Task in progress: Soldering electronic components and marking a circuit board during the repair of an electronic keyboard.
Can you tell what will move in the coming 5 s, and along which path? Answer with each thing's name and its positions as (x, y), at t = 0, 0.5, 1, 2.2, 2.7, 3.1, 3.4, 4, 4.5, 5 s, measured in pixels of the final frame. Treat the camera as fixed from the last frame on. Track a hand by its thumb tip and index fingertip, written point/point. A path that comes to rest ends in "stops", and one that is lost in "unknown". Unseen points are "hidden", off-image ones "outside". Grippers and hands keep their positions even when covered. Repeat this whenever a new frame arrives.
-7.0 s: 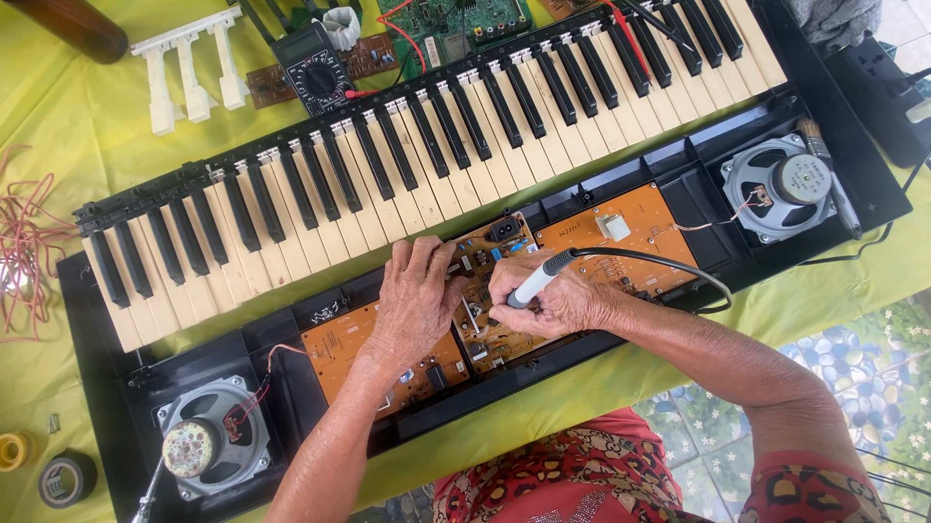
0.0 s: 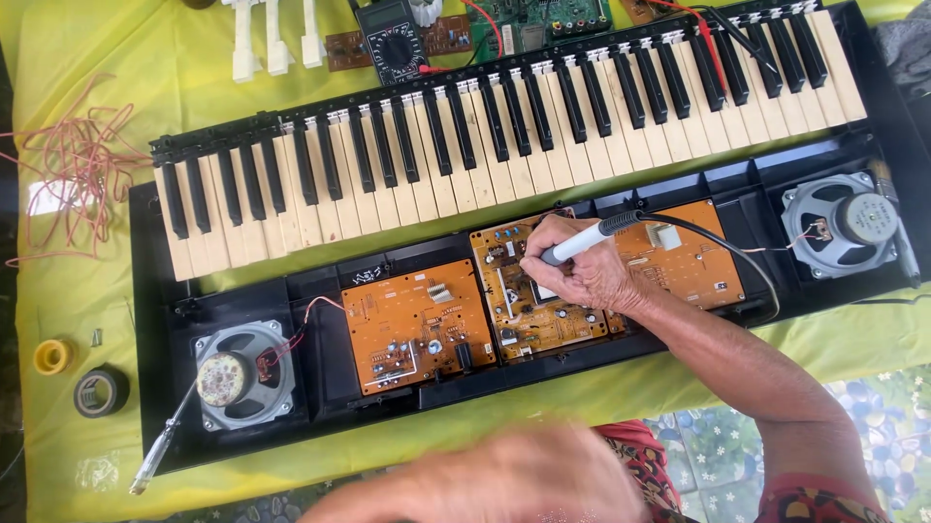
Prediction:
white and grey soldering iron: (576, 244) (602, 233) (594, 211) (577, 251) (575, 253) (584, 244) (574, 253) (580, 259) (581, 257) (579, 264)
left hand: (584, 471)/(627, 458) (471, 268)/(477, 256) (473, 273)/(471, 279) (489, 259)/(491, 250) (488, 258)/(489, 250) (482, 262)/(493, 251) stops
right hand: (521, 251)/(531, 261) (533, 236)/(535, 246) (526, 216)/(530, 221) (514, 242)/(521, 251) (513, 247)/(521, 251) (520, 236)/(526, 246) (515, 246)/(521, 254) stops

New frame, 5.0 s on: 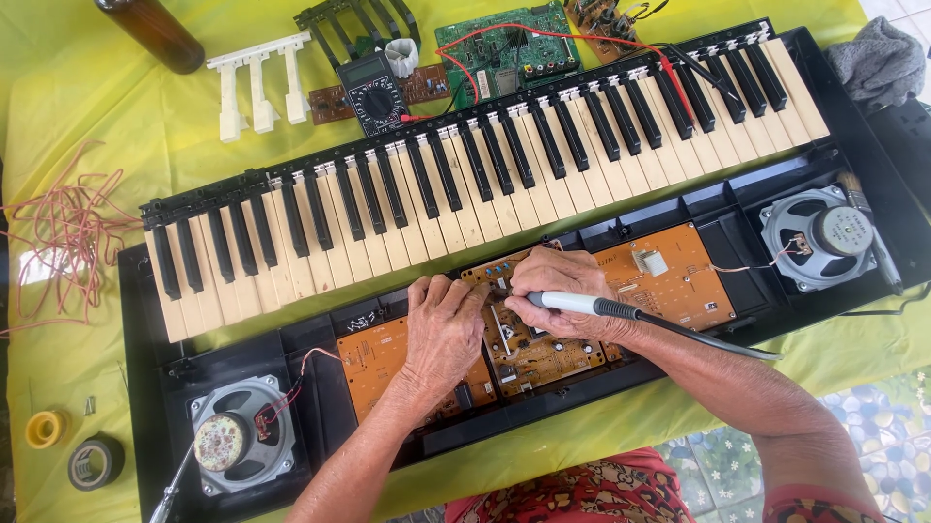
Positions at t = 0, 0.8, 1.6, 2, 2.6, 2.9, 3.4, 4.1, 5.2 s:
white and grey soldering iron: (566, 302) (559, 317) (559, 318) (579, 297) (576, 258) (565, 265) (561, 263) (559, 261) (566, 256)
right hand: (506, 288)/(513, 299) (505, 299)/(512, 306) (508, 302)/(512, 309) (519, 292)/(524, 294) (517, 256)/(520, 258) (510, 259)/(514, 258) (509, 259)/(512, 260) (511, 255)/(512, 258) (520, 248)/(525, 252)

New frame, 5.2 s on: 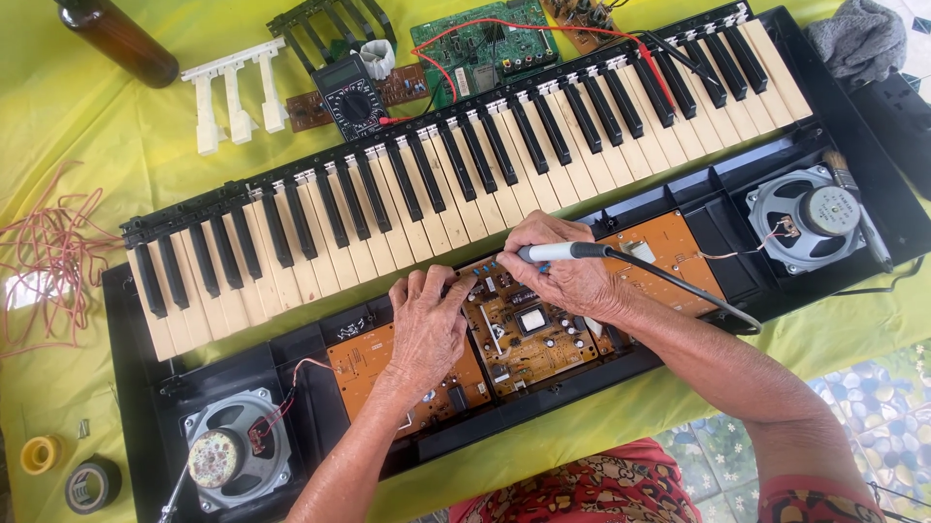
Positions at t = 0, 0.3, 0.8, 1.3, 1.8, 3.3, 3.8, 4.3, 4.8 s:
white and grey soldering iron: (548, 253) (553, 249) (555, 247) (568, 222) (563, 231) (560, 233) (558, 247) (748, 228) outside
left hand: (448, 317)/(468, 286) (450, 317)/(468, 286) (451, 318)/(468, 287) (451, 317)/(468, 286) (449, 314)/(469, 271) (462, 305)/(481, 269) (461, 304)/(478, 271) (453, 302)/(482, 272) (447, 304)/(477, 265)
right hand: (501, 247)/(507, 251) (509, 244)/(517, 250) (510, 244)/(519, 251) (518, 223)/(526, 234) (510, 233)/(518, 242) (509, 234)/(518, 242) (502, 247)/(508, 253) (592, 239)/(599, 231) outside

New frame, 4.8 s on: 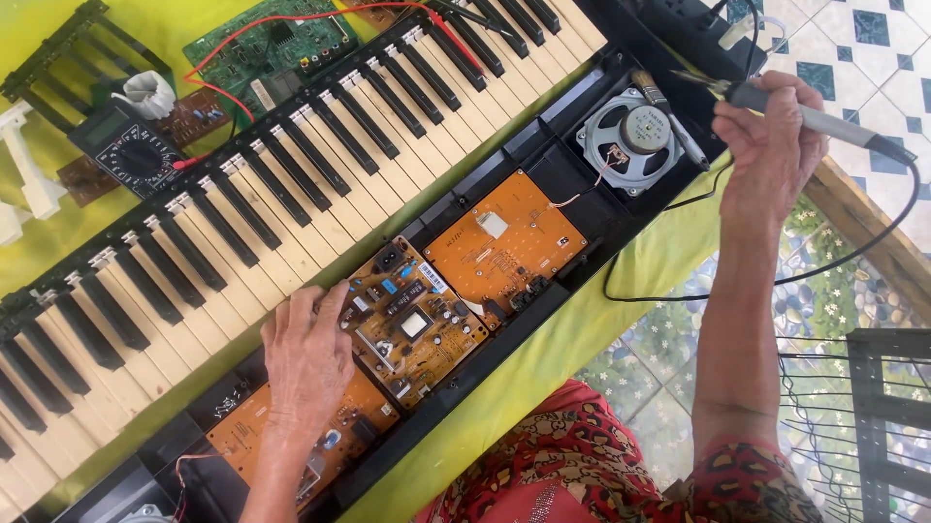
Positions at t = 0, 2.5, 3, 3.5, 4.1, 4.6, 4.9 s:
white and grey soldering iron: (807, 118) (637, 126) stops
small dark-handled paintbrush: (651, 127) (651, 127) (651, 127) (651, 127) (679, 121) (637, 167) (208, 372)
right hand: (782, 89)/(761, 83) (594, 168)/(600, 172) (459, 275)/(458, 267) (648, 169)/(655, 166) (691, 152)/(703, 148) (693, 138)/(681, 127) (228, 368)/(223, 373)

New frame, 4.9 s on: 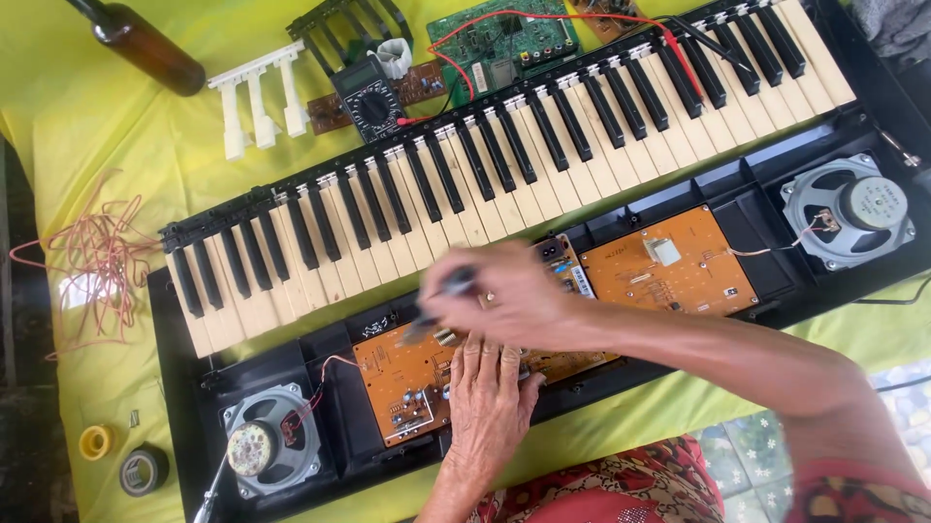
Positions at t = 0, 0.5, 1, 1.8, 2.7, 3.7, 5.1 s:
small dark-handled paintbrush: (439, 299) (373, 316) (359, 327) (359, 343) (401, 314) (482, 311) (607, 233)
left hand: (538, 370)/(512, 336) (532, 373)/(513, 338) (532, 371)/(512, 342) (531, 371)/(513, 342) (532, 369)/(511, 334) (510, 368)/(505, 345) (532, 373)/(510, 328)
right hand: (432, 302)/(429, 305) (371, 314)/(390, 325) (345, 332)/(355, 336) (346, 344)/(362, 353) (390, 316)/(401, 325) (467, 319)/(471, 313) (596, 216)/(603, 228)

